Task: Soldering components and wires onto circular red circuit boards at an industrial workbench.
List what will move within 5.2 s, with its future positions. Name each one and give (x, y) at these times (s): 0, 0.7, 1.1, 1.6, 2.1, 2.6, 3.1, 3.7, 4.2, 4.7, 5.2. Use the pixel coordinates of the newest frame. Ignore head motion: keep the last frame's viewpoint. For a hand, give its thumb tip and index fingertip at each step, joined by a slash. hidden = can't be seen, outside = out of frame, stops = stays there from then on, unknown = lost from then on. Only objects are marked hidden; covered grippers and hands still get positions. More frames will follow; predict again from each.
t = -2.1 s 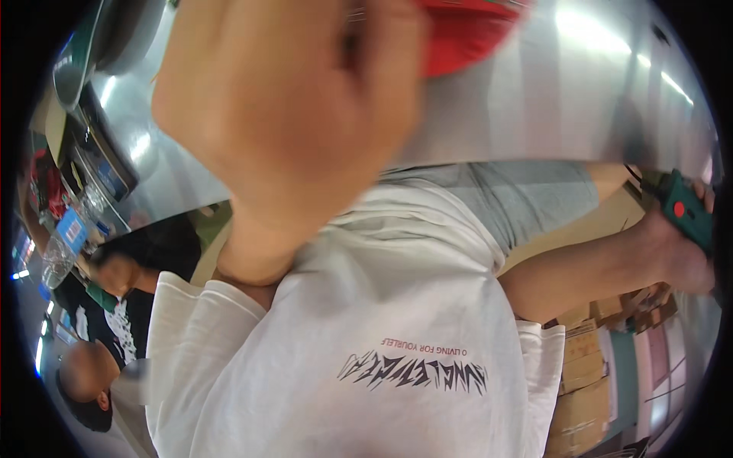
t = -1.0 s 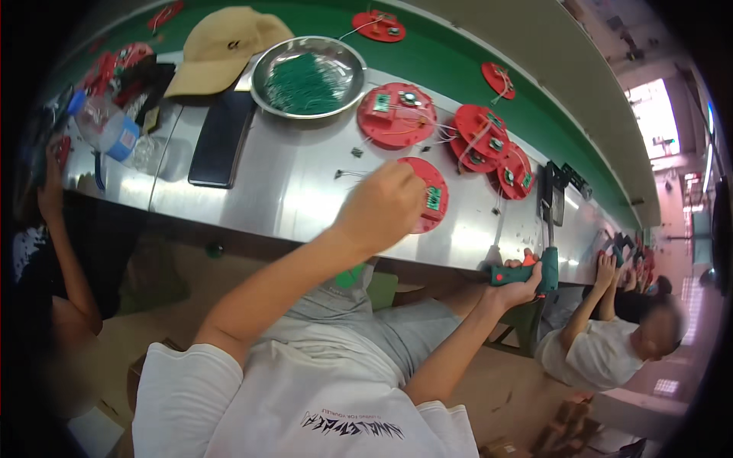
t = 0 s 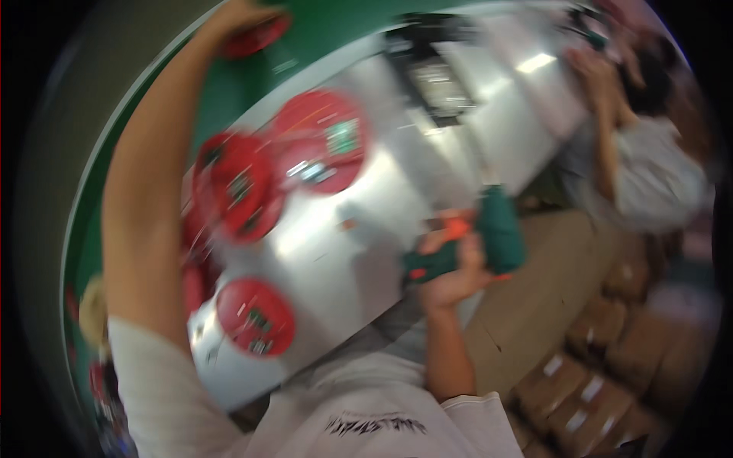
green soldering gun: (490, 235) (482, 212) (490, 208) (489, 223) (473, 219) (476, 213) (494, 207) (480, 274) (418, 357) (405, 353) (400, 354)
red circular circuit board: (255, 34) (135, 231) (173, 271) (176, 273) (176, 273) (176, 273) (176, 273) (176, 273) (176, 273) hidden hidden
red circular circuit board: (122, 167) (122, 167) (122, 167) (166, 100) (156, 116) (319, 128) stops
left hand: (277, 11)/(254, 16) (130, 224)/(108, 204) (156, 241)/(142, 223) (165, 109)/(151, 100) (147, 107)/(144, 104) (291, 82)/(319, 58) (250, 164)/(238, 125) (255, 365)/(250, 359) (262, 338)/(254, 336) stops
right hand: (470, 233)/(470, 207) (472, 206)/(462, 183) (481, 209)/(465, 189) (483, 224)/(476, 200) (455, 219)/(453, 195) (459, 215)/(451, 195) (483, 206)/(460, 189) (470, 286)/(444, 250) (404, 386)/(394, 320) (395, 383)/(388, 327) (391, 380)/(384, 318)

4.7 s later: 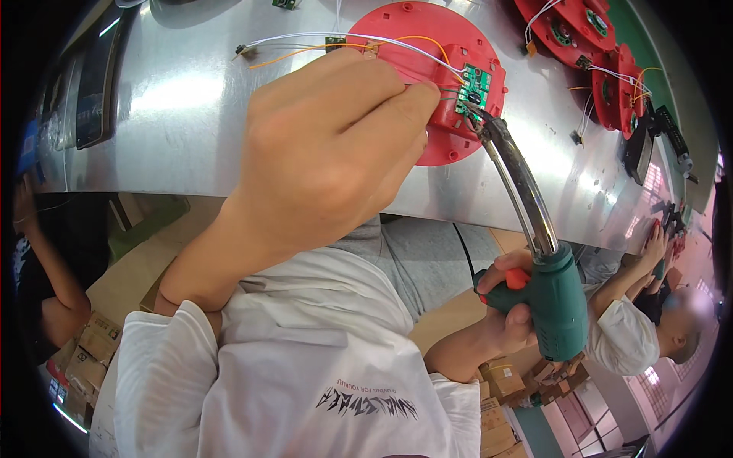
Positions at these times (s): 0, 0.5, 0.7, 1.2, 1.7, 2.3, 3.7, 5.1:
green soldering gun: (552, 292) (558, 290) (559, 289) (580, 298) (552, 292) (544, 291) (596, 279) (598, 246)
left hand: (401, 105)/(428, 90) (404, 113)/(430, 96) (401, 109)/(428, 93) (408, 112)/(427, 92) (414, 109)/(427, 92) (439, 122)/(437, 90) (403, 101)/(429, 88) unknown
right hand: (520, 319)/(523, 249) (529, 313)/(541, 240) (533, 311)/(544, 236) (557, 325)/(568, 244) (523, 307)/(527, 249) (512, 306)/(533, 246) (569, 300)/(574, 231) (603, 250)/(598, 216)

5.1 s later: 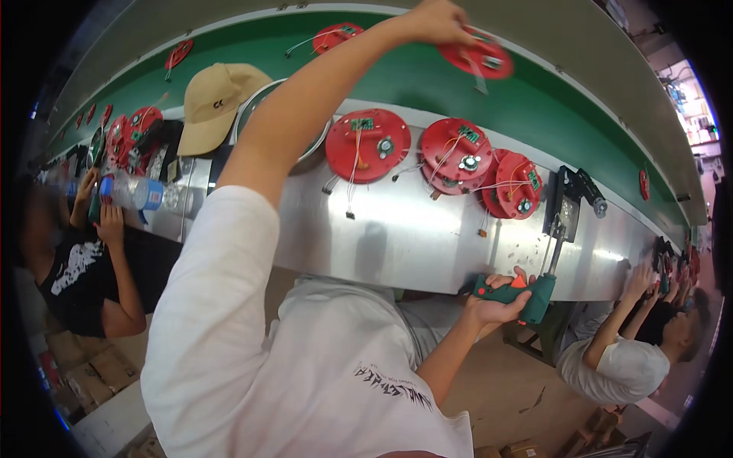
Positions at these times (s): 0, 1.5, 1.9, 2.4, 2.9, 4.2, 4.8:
green soldering gun: (534, 295) (519, 324) (457, 317) (450, 309) (457, 303) (468, 311) (461, 323)
left hand: (468, 47)/(469, 38) (272, 107)/(277, 90) (361, 212)/(362, 205) (369, 218)/(369, 213) (369, 217)/(370, 212) (369, 216)/(378, 195) (371, 221)/(373, 216)
right hand: (534, 296)/(533, 275) (475, 320)/(494, 292) (430, 317)/(435, 299) (418, 318)/(428, 297) (429, 312)/(434, 299) (437, 317)/(446, 291) (436, 321)/(439, 301)

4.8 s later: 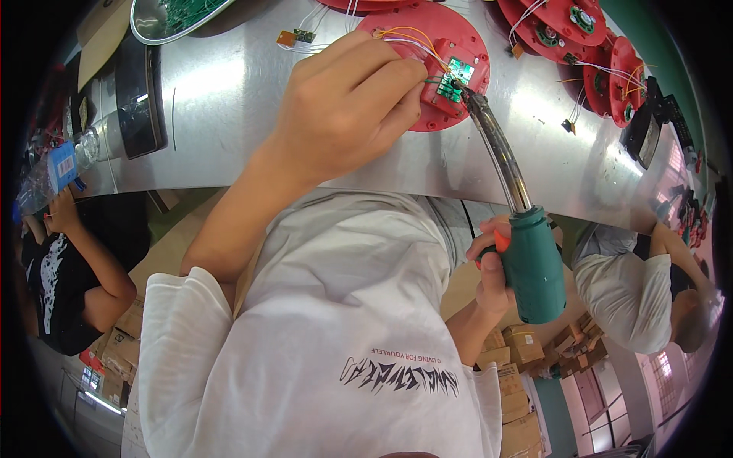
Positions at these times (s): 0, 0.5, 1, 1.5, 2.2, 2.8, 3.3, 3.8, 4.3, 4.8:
green soldering gun: (531, 261) (528, 252) (548, 261) (553, 251) (560, 265) (566, 272) (568, 273) (571, 274) (571, 275) (568, 281)
red circular circuit board: (426, 66) (426, 66) (426, 66) (426, 66) (426, 60) (418, 64) (418, 64) (418, 64) (418, 64) (393, 93)
left hand: (406, 81)/(416, 73) (406, 85)/(417, 78) (409, 89)/(418, 83) (409, 82)/(421, 76) (412, 80)/(420, 71) (386, 91)/(397, 79) (398, 87)/(403, 76) (389, 71)/(406, 52) (282, 38)/(314, 20) (367, 114)/(410, 55)
right hand: (500, 253)/(501, 216) (493, 245)/(498, 219) (503, 260)/(513, 225) (513, 251)/(519, 216) (523, 251)/(530, 225) (532, 259)/(545, 233) (536, 259)/(548, 234) (539, 259)/(553, 233) (544, 258)/(561, 234) (547, 269)/(560, 249)

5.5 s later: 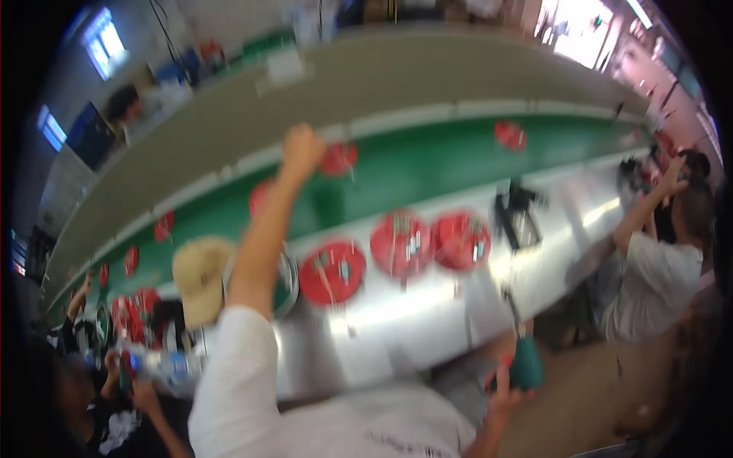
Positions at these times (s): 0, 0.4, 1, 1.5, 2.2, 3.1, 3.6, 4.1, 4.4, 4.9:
green soldering gun: (525, 361) (536, 360) (561, 355) (560, 352) (524, 341) (485, 354) (480, 358) (481, 354) (486, 352) (490, 358)
red circular circuit board: (337, 158) (343, 152) (361, 147) (377, 141) (377, 340) stops
left hand: (313, 142)/(302, 138) (343, 155)/(327, 152) (361, 130)/(348, 134) (377, 144)/(364, 142) (343, 360)/(341, 333) (372, 351)/(370, 347) stops
right hand: (499, 365)/(505, 354) (517, 357)/(525, 350) (546, 348)/(544, 343) (546, 349)/(537, 347) (502, 352)/(494, 335) (472, 369)/(464, 357) (462, 375)/(460, 364) (464, 374)/(462, 361) (473, 372)/(467, 351) (473, 378)/(467, 356)

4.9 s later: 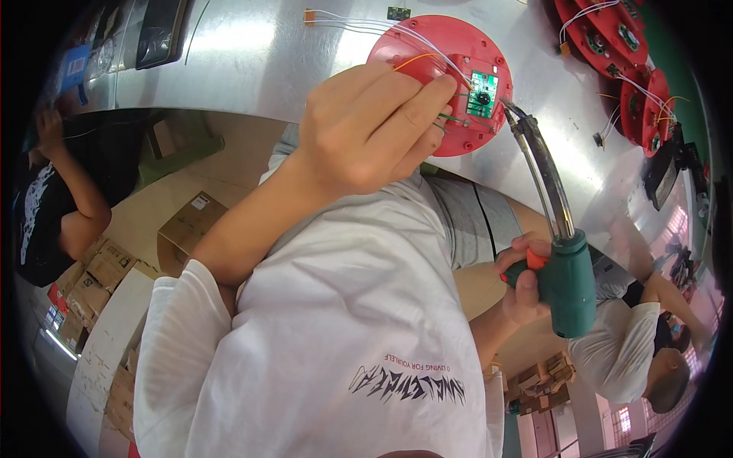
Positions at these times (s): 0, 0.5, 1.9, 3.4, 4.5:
green soldering gun: (566, 278) (559, 286) (554, 273) (625, 211) (626, 234)
red circular circuit board: (442, 85) (442, 85) (442, 85) (501, 67) hidden
thin green wires: (454, 117) (460, 96) (467, 99) hidden hidden
left hand: (422, 107)/(442, 86) (423, 96)/(456, 71) (429, 108)/(446, 96) (492, 99)/(498, 23) (529, 44)/(567, 10)
right hand: (524, 277)/(538, 235) (514, 281)/(530, 240) (519, 273)/(525, 241) (613, 203)/(605, 180) (612, 225)/(607, 197)

